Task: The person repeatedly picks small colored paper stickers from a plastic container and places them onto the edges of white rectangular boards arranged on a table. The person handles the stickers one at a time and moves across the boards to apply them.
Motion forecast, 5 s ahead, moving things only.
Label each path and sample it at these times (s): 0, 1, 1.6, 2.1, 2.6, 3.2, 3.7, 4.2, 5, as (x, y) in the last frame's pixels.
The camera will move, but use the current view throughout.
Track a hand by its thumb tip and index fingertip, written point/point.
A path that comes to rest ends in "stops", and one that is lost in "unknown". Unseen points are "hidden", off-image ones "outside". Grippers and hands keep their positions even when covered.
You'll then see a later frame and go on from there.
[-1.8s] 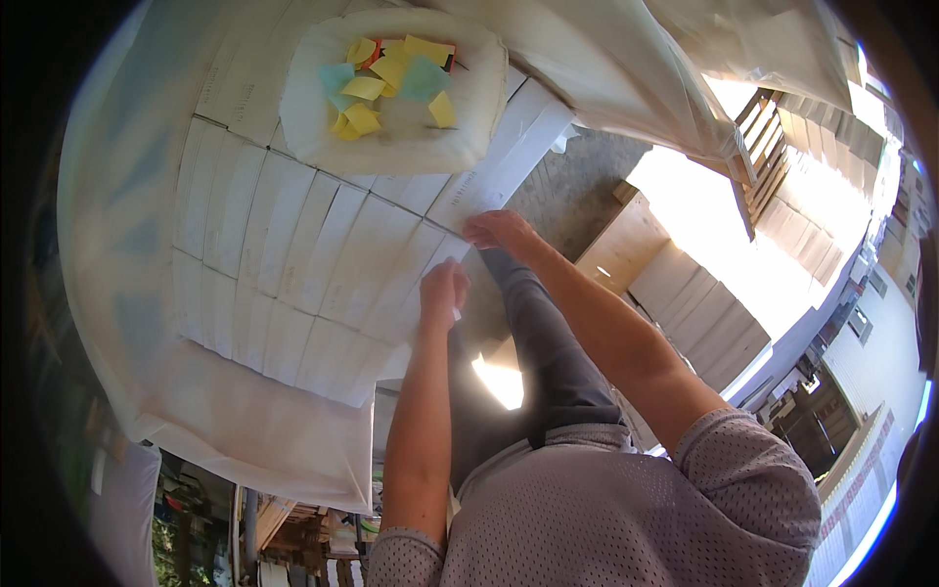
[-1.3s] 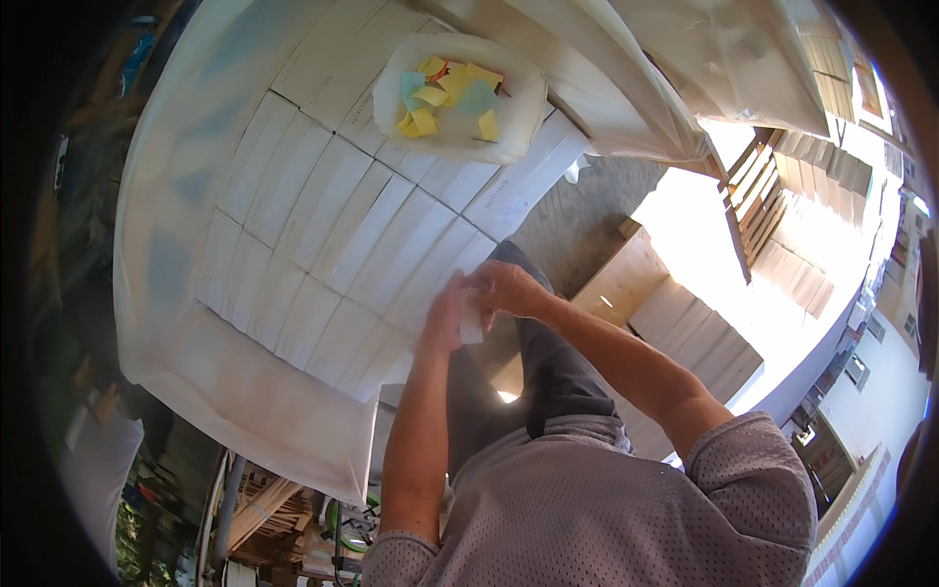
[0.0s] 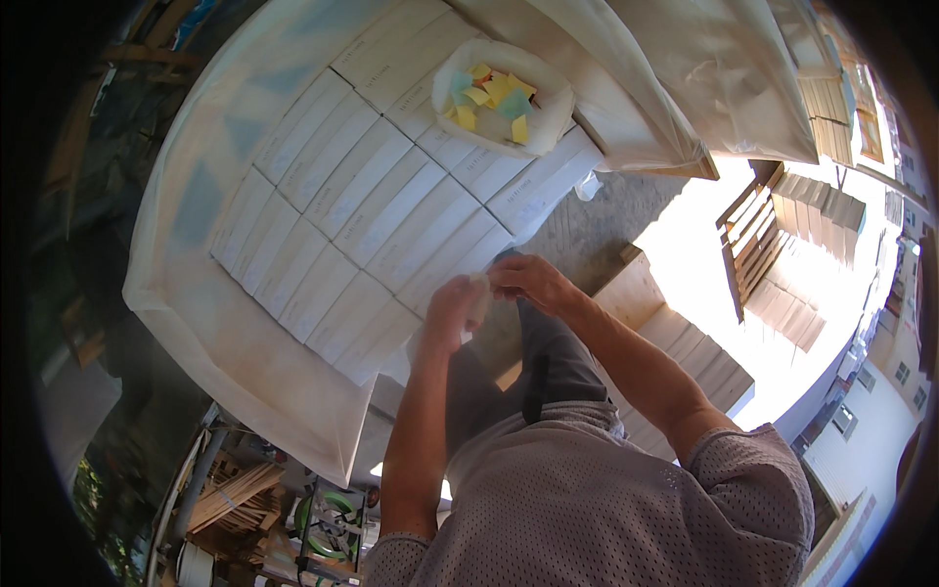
small stack of sticker labels: (465, 333) hidden hidden (477, 317) hidden hidden hidden hidden hidden
clear sticker label: (478, 293) (478, 286) (479, 277) (496, 278) (516, 234) (516, 196) (496, 191) (491, 191) hidden
yellow backing paper strip: hidden hidden hidden hidden (505, 230) (465, 118) stops
left hand: (478, 284)/(482, 289) (481, 279)/(481, 284) (476, 267)/(480, 271) (483, 263)/(490, 260) (498, 231)/(498, 234) (462, 170)/(462, 171) (491, 211)/(486, 198) (485, 208)/(479, 190) (481, 228)/(479, 213)
right hand: (496, 274)/(489, 281) (490, 273)/(490, 276) (497, 267)/(496, 261) (506, 258)/(501, 259) (534, 224)/(527, 231) (532, 194)/(530, 197) (508, 183)/(509, 182) (508, 179)/(509, 185) (542, 173)/(543, 174)

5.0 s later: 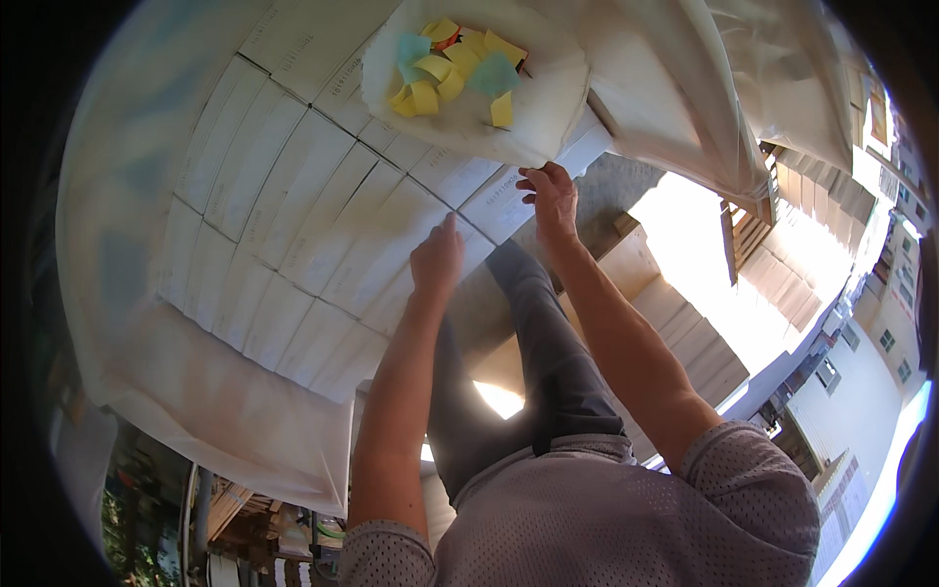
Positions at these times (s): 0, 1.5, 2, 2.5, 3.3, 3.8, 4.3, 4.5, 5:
translucent plastic container with colored paper scraps: (474, 79) (251, 282) stops
small stack of sticker labels: hidden (431, 441) (443, 466) (456, 481) (450, 492) (451, 483) (450, 479) (450, 477) hidden
clear sticker label: hidden hidden (438, 444) (447, 461) (435, 476) (434, 471) (432, 459) (434, 453) (449, 449)
left hand: (455, 234)/(452, 213) (390, 392)/(438, 397) (394, 429)/(452, 432) (436, 460)/(447, 440) (433, 476)/(437, 460) (429, 465)/(433, 452) (431, 461)/(433, 447) (435, 459)/(437, 443) (448, 451)/(444, 432)
right hand: (534, 169)/(533, 163) (432, 439)/(429, 415) (463, 458)/(456, 441) (465, 473)/(457, 450) (464, 488)/(451, 472) (461, 492)/(453, 476) (453, 475)/(450, 454) (449, 464)/(449, 444) (453, 461)/(464, 439)

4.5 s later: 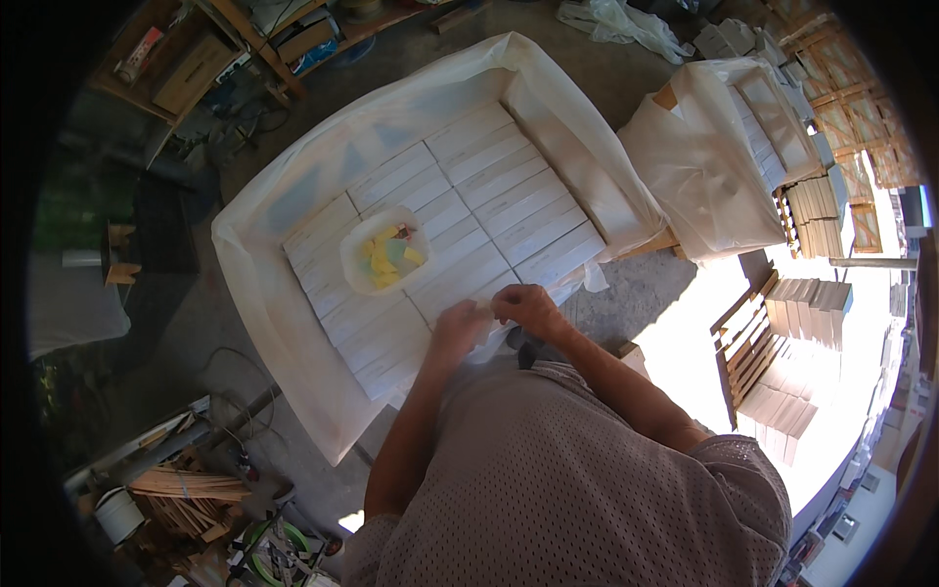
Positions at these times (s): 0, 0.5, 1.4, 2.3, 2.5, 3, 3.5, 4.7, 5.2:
small stack of sticker labels: (483, 351) hidden hidden hidden hidden hidden hidden (496, 308) (480, 339)
clear sticker label: (486, 310) (492, 319) (503, 315) (501, 253) (517, 250) (519, 240) (507, 231) hidden hidden
yellow backing paper strip: hidden hidden hidden (435, 268) (390, 268) hidden hidden hidden hidden
left hand: (485, 312)/(486, 315) (492, 317)/(490, 316) (491, 319)/(496, 314) (420, 276)/(425, 279) (384, 272)/(386, 279) (514, 263)/(511, 255) (505, 244)/(499, 230) (497, 276)/(510, 285) (481, 302)/(501, 317)
right hand: (496, 304)/(495, 308) (495, 315)/(503, 312) (507, 308)/(509, 310) (515, 250)/(513, 255) (529, 247)/(528, 252) (530, 236)/(530, 241) (517, 222)/(518, 226) (510, 284)/(508, 279) (494, 315)/(494, 316)

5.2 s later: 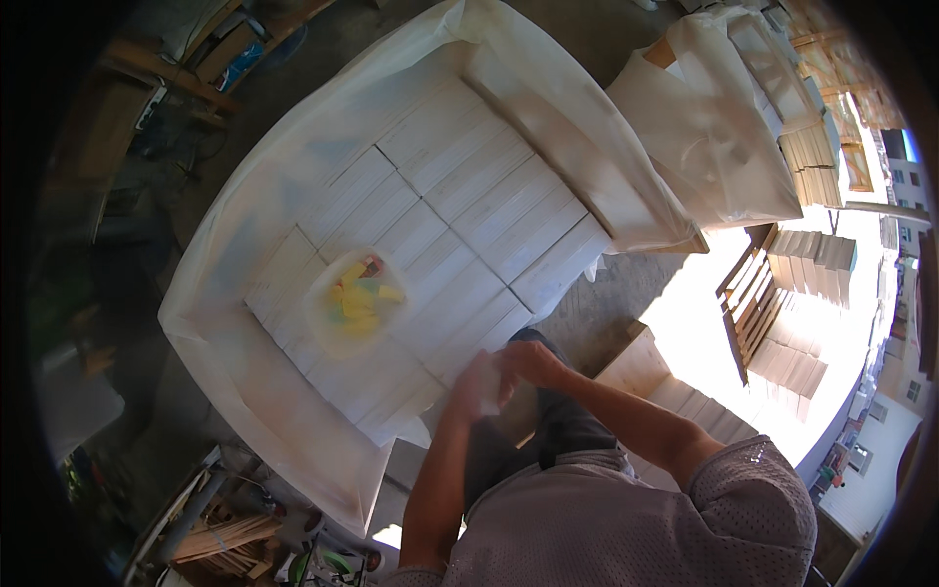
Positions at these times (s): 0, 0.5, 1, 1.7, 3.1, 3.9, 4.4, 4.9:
small stack of sticker labels: (487, 396) (479, 419) hidden hidden hidden hidden hidden hidden
clear sticker label: hidden (483, 379) (496, 394) (497, 404) (501, 394) (506, 367) (487, 350) (486, 256)
left hand: (481, 351)/(507, 365) (461, 372)/(485, 375) (491, 387)/(495, 382) (490, 391)/(495, 389) (487, 386)/(491, 384) (497, 370)/(500, 365) (478, 344)/(481, 348) (365, 322)/(365, 322)
right hand: (498, 365)/(498, 360) (496, 365)/(491, 365) (517, 377)/(505, 383) (513, 386)/(505, 392) (514, 387)/(511, 378) (509, 367)/(505, 366) (490, 339)/(490, 340) (497, 251)/(496, 254)

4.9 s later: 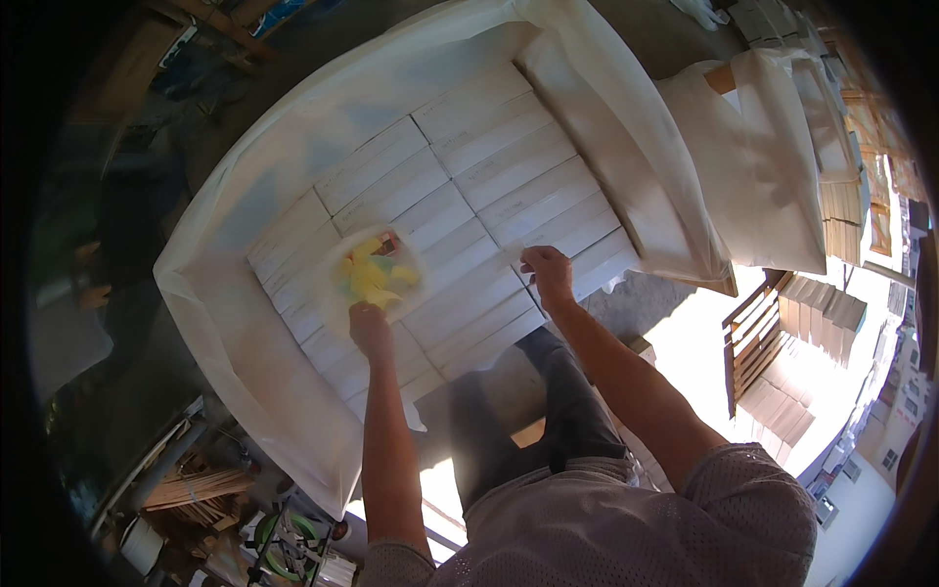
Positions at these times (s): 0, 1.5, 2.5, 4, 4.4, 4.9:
clear sticker label: (512, 255) (497, 192) hidden hidden hidden hidden
clear sticker label: hidden hidden (498, 366) (515, 414) (511, 412) (522, 403)
left hand: (373, 304)/(372, 303) (489, 216)/(475, 197) (482, 351)/(512, 359) (508, 409)/(508, 410) (509, 409)/(510, 405) (522, 411)/(511, 409)
right hand: (525, 253)/(522, 255) (514, 184)/(521, 184) (509, 357)/(506, 354) (540, 410)/(527, 406) (532, 405)/(527, 401) (532, 403)/(532, 394)

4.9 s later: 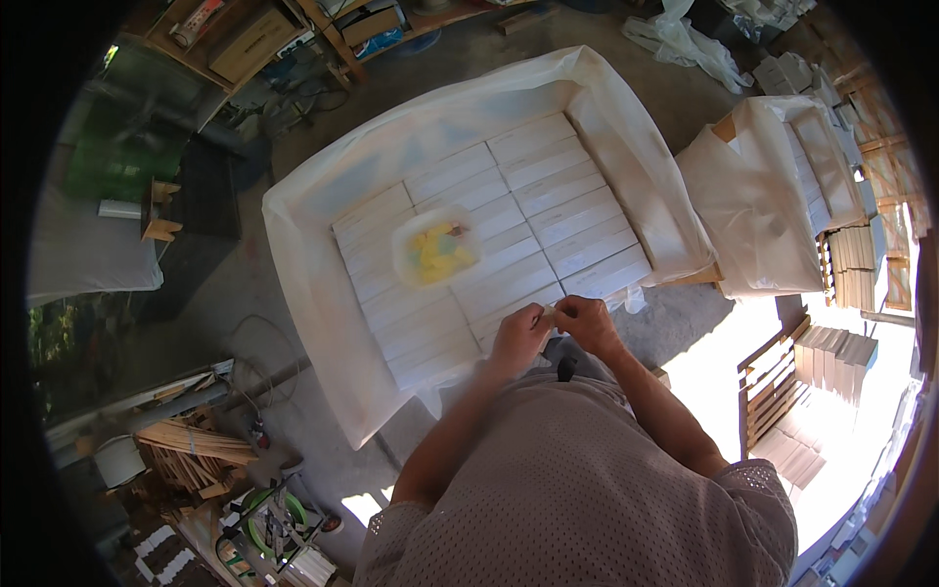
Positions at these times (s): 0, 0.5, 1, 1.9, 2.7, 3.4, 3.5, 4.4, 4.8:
small stack of sticker labels: hidden hidden hidden hidden hidden hidden hidden (537, 276) (528, 343)
clear sticker label: (549, 316) (537, 314) (545, 318) (540, 286) (539, 199) (525, 184) (524, 183) hidden hidden
left hand: (549, 317)/(540, 321) (530, 313)/(532, 315) (538, 318)/(541, 319) (481, 299)/(486, 304) (534, 235)/(531, 225) (522, 202)/(514, 188) (522, 202)/(513, 186) (534, 249)/(549, 260) (531, 310)/(549, 324)
right hand: (556, 315)/(556, 315) (556, 308)/(555, 302) (559, 310)/(555, 311) (559, 284)/(555, 288) (549, 194)/(549, 196) (534, 183)/(537, 183) (534, 182)/(539, 185) (543, 263)/(539, 257) (541, 336)/(544, 331)

